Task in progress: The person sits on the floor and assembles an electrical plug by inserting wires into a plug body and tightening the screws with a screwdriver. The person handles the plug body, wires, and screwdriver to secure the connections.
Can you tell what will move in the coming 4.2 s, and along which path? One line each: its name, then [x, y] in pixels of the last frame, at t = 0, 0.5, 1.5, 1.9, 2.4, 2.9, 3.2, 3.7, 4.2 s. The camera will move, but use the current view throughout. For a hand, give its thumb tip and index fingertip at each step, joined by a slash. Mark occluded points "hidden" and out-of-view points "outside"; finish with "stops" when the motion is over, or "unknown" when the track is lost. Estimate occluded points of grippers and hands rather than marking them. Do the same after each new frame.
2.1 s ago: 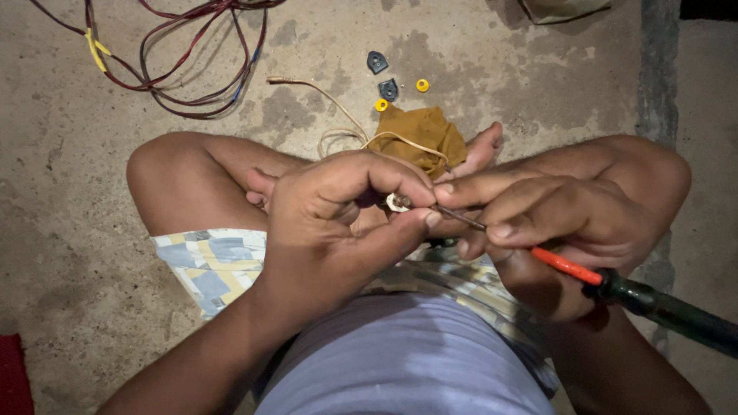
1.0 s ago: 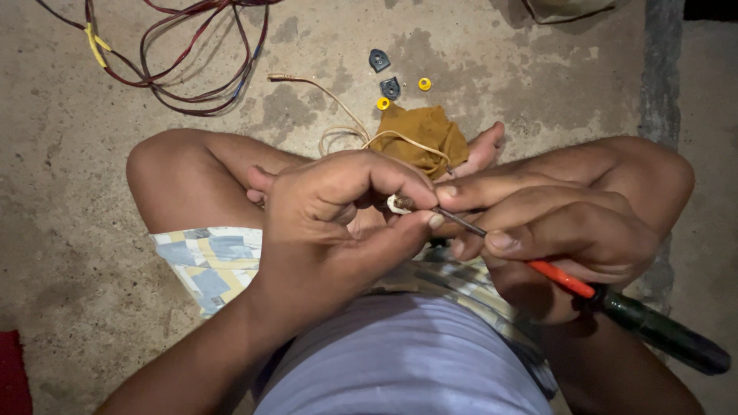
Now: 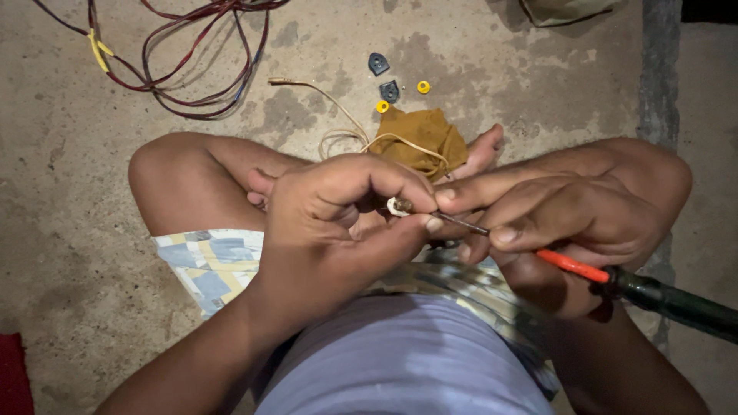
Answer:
screwdriver with black and orange handle: [607, 278] hidden hidden hidden [584, 290] [610, 206] [536, 242] [482, 83] [424, 114]
white plug body with metal pins: [398, 207] [398, 205] [398, 204] [398, 204] [396, 200] [408, 182] [408, 174] [369, 130] [366, 148]
left hand: [423, 225]/[423, 212] [420, 220]/[421, 200] [425, 221]/[425, 197] [423, 220]/[428, 198] [418, 220]/[423, 195] [417, 204]/[419, 125] [412, 194]/[411, 118] [374, 142]/[377, 110] [372, 154]/[373, 141]
right hand: [510, 251]/[498, 232] [499, 285]/[478, 242] [509, 278]/[487, 239] [497, 280]/[490, 242] [504, 271]/[489, 237] [591, 175]/[502, 162] [485, 207]/[447, 179] [470, 107]/[473, 110] [458, 135]/[448, 134]

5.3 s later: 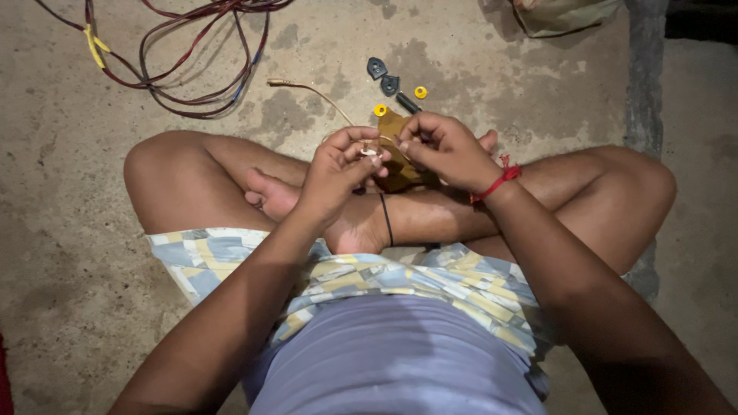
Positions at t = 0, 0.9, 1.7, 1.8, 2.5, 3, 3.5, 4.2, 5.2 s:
beige electrical wire: [349, 122] [356, 122] [364, 117] [364, 117] stops
left hand: [375, 159]/[376, 137] [377, 158]/[379, 143] [376, 157]/[379, 137] [376, 157]/[380, 137] [380, 159]/[380, 139] [380, 161]/[379, 139] [376, 159]/[379, 143] [375, 162]/[385, 153] [371, 157]/[378, 150]
right hand: [406, 150]/[403, 145] [405, 151]/[407, 149] [405, 158]/[406, 156] [404, 159]/[406, 158] [401, 158]/[400, 158] [399, 154]/[397, 157] [394, 156]/[401, 149] [397, 153]/[400, 146] [416, 119]/[424, 109]

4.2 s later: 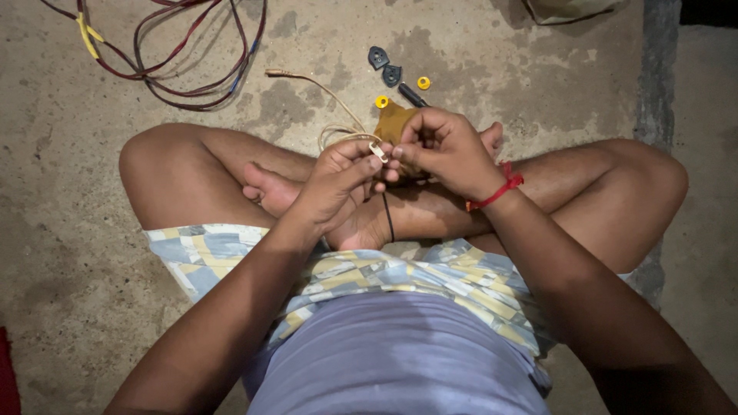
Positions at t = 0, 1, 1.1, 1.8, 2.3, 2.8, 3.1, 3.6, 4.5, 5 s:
screwdriver with black and orange handle: [417, 101] [418, 101] [419, 110] [476, 109] [471, 120] [470, 123] [469, 126] [473, 128] [519, 116] [480, 192]
white plug body with metal pins: [377, 151] [374, 147] [375, 148] [377, 146] [379, 149] [381, 152] [383, 154] [383, 154] [383, 153] [391, 163]
left hand: [377, 161]/[386, 151] [372, 155]/[379, 147] [372, 156]/[381, 147] [376, 155]/[385, 147] [379, 157]/[387, 150] [382, 161]/[389, 153] [383, 162]/[390, 154] [383, 161]/[389, 154] [383, 161]/[392, 153] [393, 171]/[401, 162]
right hand: [399, 151]/[402, 143] [418, 115]/[427, 105] [422, 119]/[430, 112] [498, 109]/[502, 85] [489, 125]/[492, 98] [487, 125]/[488, 100] [486, 125]/[488, 100] [477, 125]/[496, 123] [535, 139]/[526, 124] [493, 202]/[471, 181]

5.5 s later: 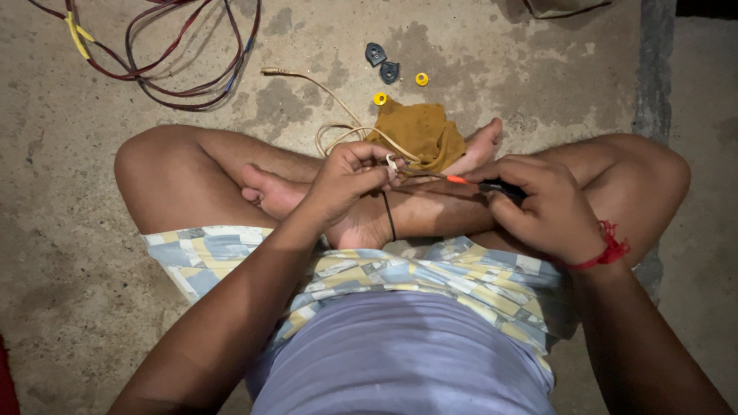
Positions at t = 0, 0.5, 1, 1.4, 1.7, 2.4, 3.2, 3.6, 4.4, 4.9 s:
white plug body with metal pins: [391, 164] [396, 169] [399, 174] stops
left hand: [390, 172]/[401, 161] [394, 176]/[403, 169] [397, 179]/[405, 176] [396, 184]/[403, 180] stops
right hand: [497, 198]/[472, 176] [501, 199]/[479, 176] [504, 200]/[477, 178] [496, 199]/[486, 180] [485, 204]/[477, 181] [480, 204]/[481, 182] [478, 198]/[475, 184] [479, 210]/[483, 189] [479, 207]/[482, 191] [478, 205]/[476, 189]

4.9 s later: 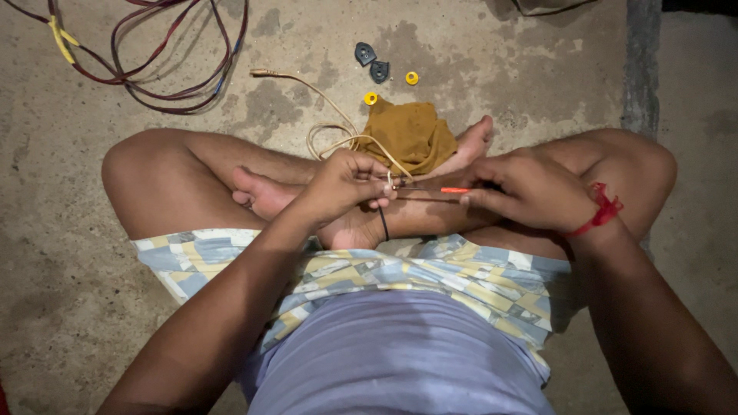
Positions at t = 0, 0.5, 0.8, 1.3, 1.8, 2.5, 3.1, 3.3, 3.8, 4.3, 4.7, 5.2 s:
screwdriver with black and orange handle: [470, 191] [463, 194] [478, 161] [419, 146] [414, 152] [415, 151] [415, 148] [417, 147] [415, 154] [412, 161] stops
white plug body with metal pins: [390, 180] [387, 176] [386, 168] [382, 158] [385, 161] [390, 169] stops
left hand: [385, 187]/[391, 181] [385, 182]/[391, 177] [384, 174]/[394, 172] [376, 159]/[388, 156] [380, 162]/[385, 152] [384, 170]/[389, 158] [383, 167]/[389, 157] [382, 168]/[386, 156] [381, 173]/[384, 162] [380, 179]/[379, 165] stops
right hand: [468, 203]/[467, 187] [461, 196]/[456, 208] [468, 174]/[460, 172] [406, 159]/[401, 154] [401, 162]/[397, 164] [402, 158]/[400, 164] [402, 160]/[399, 162] [402, 164]/[402, 159] [403, 166]/[409, 148] [404, 172]/[408, 159] [405, 171]/[409, 164] [407, 176]/[409, 166]

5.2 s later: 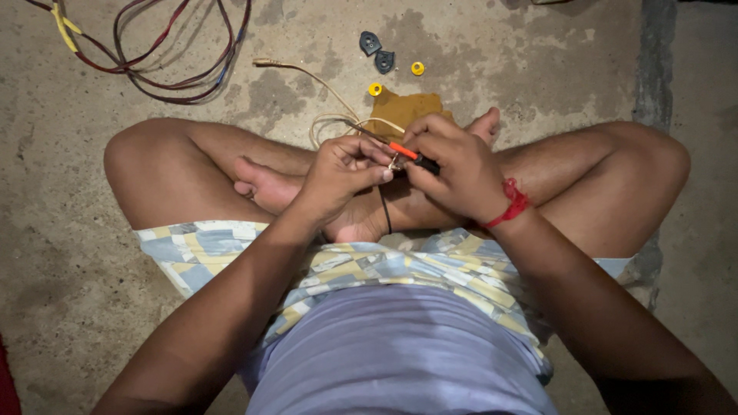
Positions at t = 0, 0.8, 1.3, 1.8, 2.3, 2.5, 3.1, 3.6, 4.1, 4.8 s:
screwdriver with black and orange handle: [416, 158] [412, 145] [420, 137] [420, 138] [446, 145] [459, 145] [461, 148] [461, 151] [470, 159] [467, 165]
white plug body with metal pins: [394, 163] [388, 156] [389, 158] [388, 156] [383, 153] [380, 151] [382, 153] [383, 155] [388, 168] [386, 166]
left hand: [387, 175]/[384, 161] [384, 158]/[394, 150] [388, 161]/[395, 150] [387, 160]/[393, 152] [380, 156]/[387, 149] [379, 153]/[384, 147] [380, 155]/[384, 148] [382, 158]/[386, 153] [387, 169]/[392, 166] [385, 170]/[389, 167]
right hand: [412, 170]/[414, 160] [404, 161]/[405, 151] [405, 156]/[406, 149] [402, 158]/[408, 150] [449, 152]/[437, 142] [462, 159]/[452, 136] [457, 157]/[454, 140] [463, 158]/[454, 144] [468, 166]/[472, 152] [463, 175]/[461, 161]

